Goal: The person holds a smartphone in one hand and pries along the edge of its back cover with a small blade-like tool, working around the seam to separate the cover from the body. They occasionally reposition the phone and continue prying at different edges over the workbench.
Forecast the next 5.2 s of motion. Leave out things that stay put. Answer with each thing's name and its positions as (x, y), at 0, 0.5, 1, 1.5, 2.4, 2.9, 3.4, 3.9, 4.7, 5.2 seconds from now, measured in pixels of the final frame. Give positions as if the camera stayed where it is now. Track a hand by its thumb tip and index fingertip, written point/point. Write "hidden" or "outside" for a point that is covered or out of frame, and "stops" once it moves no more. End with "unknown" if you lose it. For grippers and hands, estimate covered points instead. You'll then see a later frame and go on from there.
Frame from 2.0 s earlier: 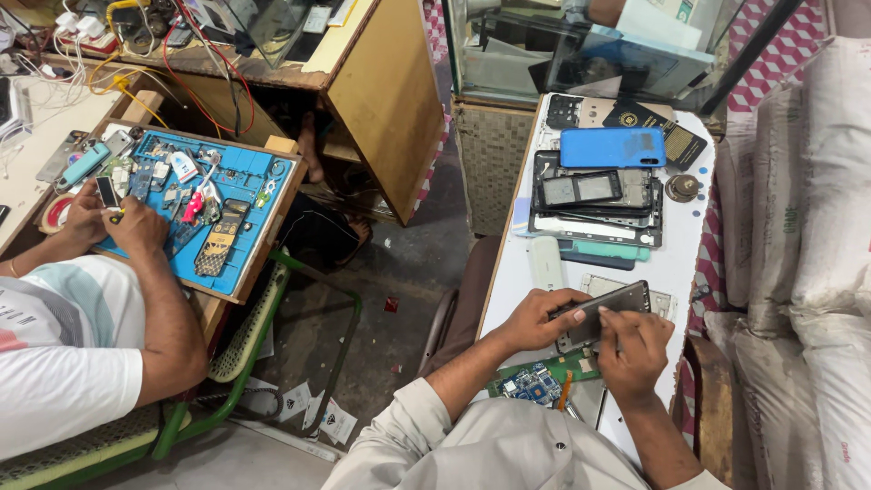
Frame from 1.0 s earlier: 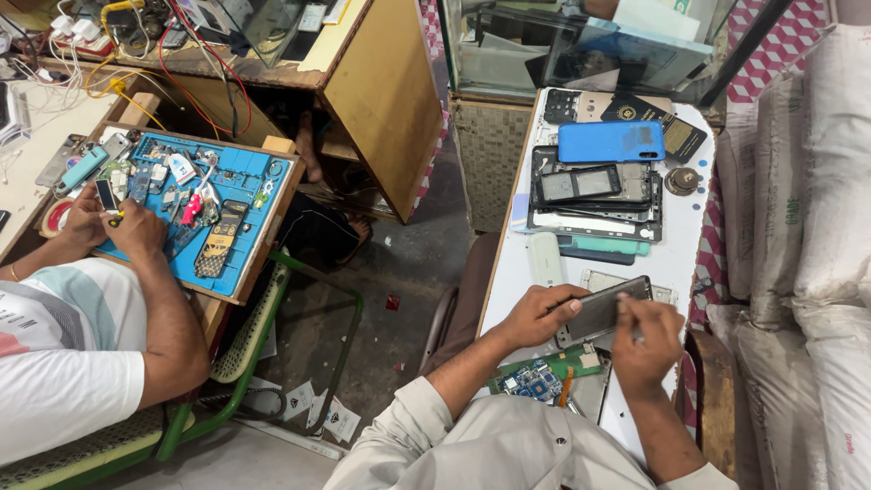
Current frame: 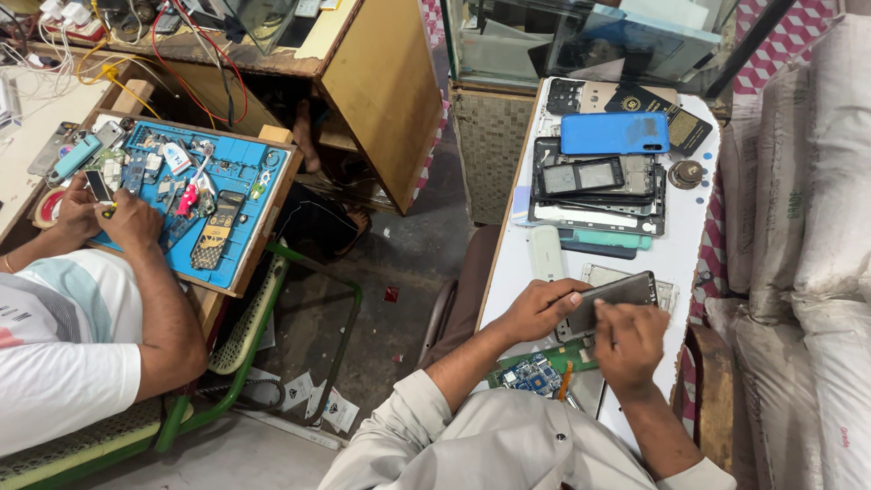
small thin metal prying blade: (628, 317) (626, 316) (614, 315) (607, 319) (607, 318) (617, 322) (619, 324) (605, 326) (617, 317) (602, 327)
left hand: (578, 295)/(590, 289) (578, 293)/(590, 288) (579, 295)/(591, 290) (581, 298)/(591, 292) (578, 297)/(591, 294) (582, 321)/(594, 294) (587, 311)/(600, 287) (581, 297)/(600, 285) stops

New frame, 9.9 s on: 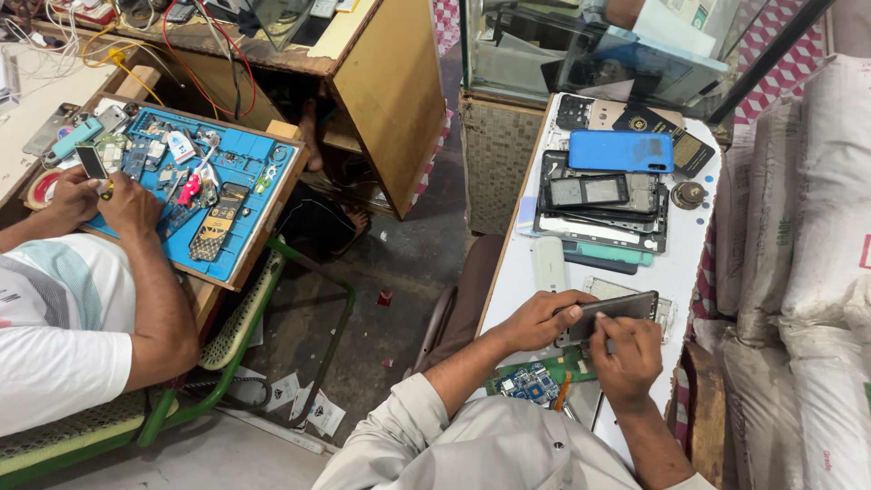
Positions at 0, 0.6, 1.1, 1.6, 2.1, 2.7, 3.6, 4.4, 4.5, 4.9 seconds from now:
dark grey smartphone body: (610, 314) (611, 314) (614, 317) (613, 317) (614, 318) (615, 319) (614, 317) (581, 336) stops
small thin metal prying blade: (606, 339) (606, 340) (588, 334) (613, 339) (590, 330) (603, 346) (607, 340) (623, 345) (584, 336) (615, 347)
left hand: (580, 309)/(596, 303) (581, 308)/(597, 304) (583, 311)/(600, 306) (585, 314)/(600, 307) (584, 315)/(601, 307) (586, 315)/(602, 307) (584, 314)/(600, 307) (557, 325)/(570, 324) (554, 323)/(568, 323) (552, 319)/(564, 320)
right hand: (599, 322)/(600, 317) (596, 322)/(599, 317) (587, 330)/(588, 326) (601, 321)/(604, 324) (591, 330)/(595, 326) (597, 328)/(601, 326) (601, 322)/(606, 324) (609, 326)/(615, 330) (593, 331)/(600, 337) (610, 325)/(617, 325)

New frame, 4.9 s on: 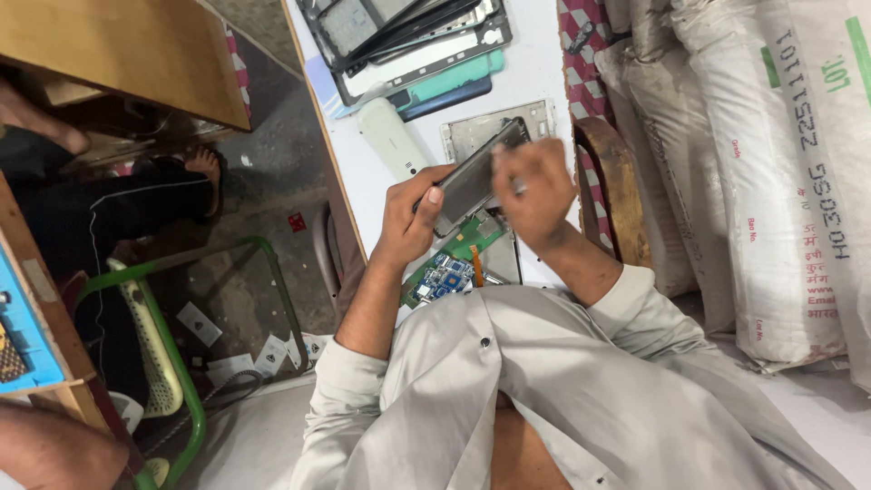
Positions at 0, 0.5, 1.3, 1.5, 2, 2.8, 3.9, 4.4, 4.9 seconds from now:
dark grey smartphone body: (476, 177) (473, 180) (492, 139) (478, 142) (455, 203) (509, 221) (490, 166) stops
small thin metal prying blade: (513, 177) (525, 169) (592, 92) (580, 80) (573, 90) hidden hidden hidden hidden
left hand: (438, 187)/(455, 172) (436, 191)/(450, 175) (448, 153)/(466, 132) (431, 175)/(449, 145) (386, 276)/(421, 212) (423, 277)/(460, 226) (444, 173)/(452, 153) (450, 173)/(458, 154) (453, 171)/(460, 149)
right hand: (499, 154)/(504, 153) (508, 150)/(512, 143) (591, 95)/(594, 95) (586, 97)/(586, 100) (572, 102)/(577, 96) (552, 129)/(563, 119) (480, 169)/(483, 164) (489, 158)/(490, 152) (481, 166)/(478, 163)

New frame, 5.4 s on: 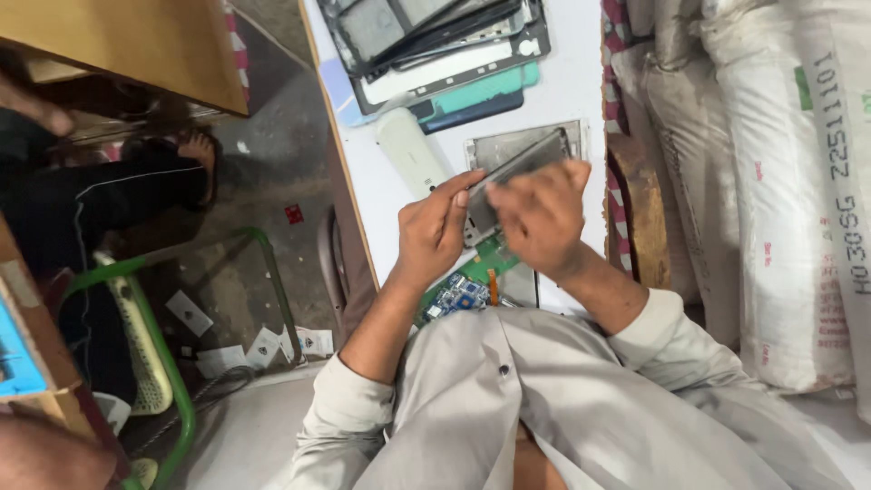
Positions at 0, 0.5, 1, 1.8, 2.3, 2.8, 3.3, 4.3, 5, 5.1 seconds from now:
dark grey smartphone body: (512, 184) (515, 185) (529, 177) (532, 162) (528, 165) (528, 153) (505, 161) (507, 179) stops
left hand: (466, 190)/(477, 170) (462, 188)/(477, 174) (482, 170)/(499, 157) (484, 155)/(496, 147) (482, 158)/(488, 154) (486, 161)/(478, 156) (463, 172)/(459, 171) (453, 195)/(453, 192) stops
right hand: (499, 197)/(492, 191) (492, 203)/(485, 198) (503, 186)/(500, 189) (506, 167)/(506, 165) (503, 169)/(502, 169) (502, 173)/(501, 174) (496, 184)/(496, 183) (485, 205)/(482, 201) stops

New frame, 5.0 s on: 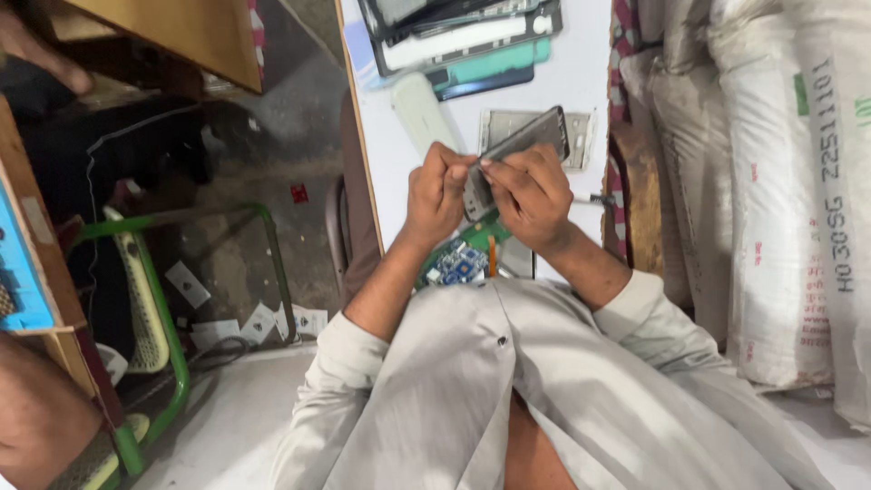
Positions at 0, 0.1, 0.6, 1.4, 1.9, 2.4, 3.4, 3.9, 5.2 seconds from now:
dark grey smartphone body: (514, 161) (515, 158) (515, 158) (514, 156) (526, 139) (529, 139) (520, 122) (518, 114) (532, 116)
left hand: (461, 165)/(462, 167) (461, 165)/(462, 166) (461, 163)/(462, 165) (470, 147)/(476, 147) (484, 123)/(483, 126) (488, 126)/(503, 113) (463, 111)/(487, 105) (458, 109)/(484, 98) (484, 109)/(500, 96)
right hand: (486, 175)/(483, 168) (487, 174)/(484, 167) (488, 172)/(483, 168) (496, 164)/(489, 158) (513, 143)/(513, 140) (504, 143)/(507, 142) (643, 110)/(644, 111) (680, 127)/(685, 131) (656, 132)/(661, 126)

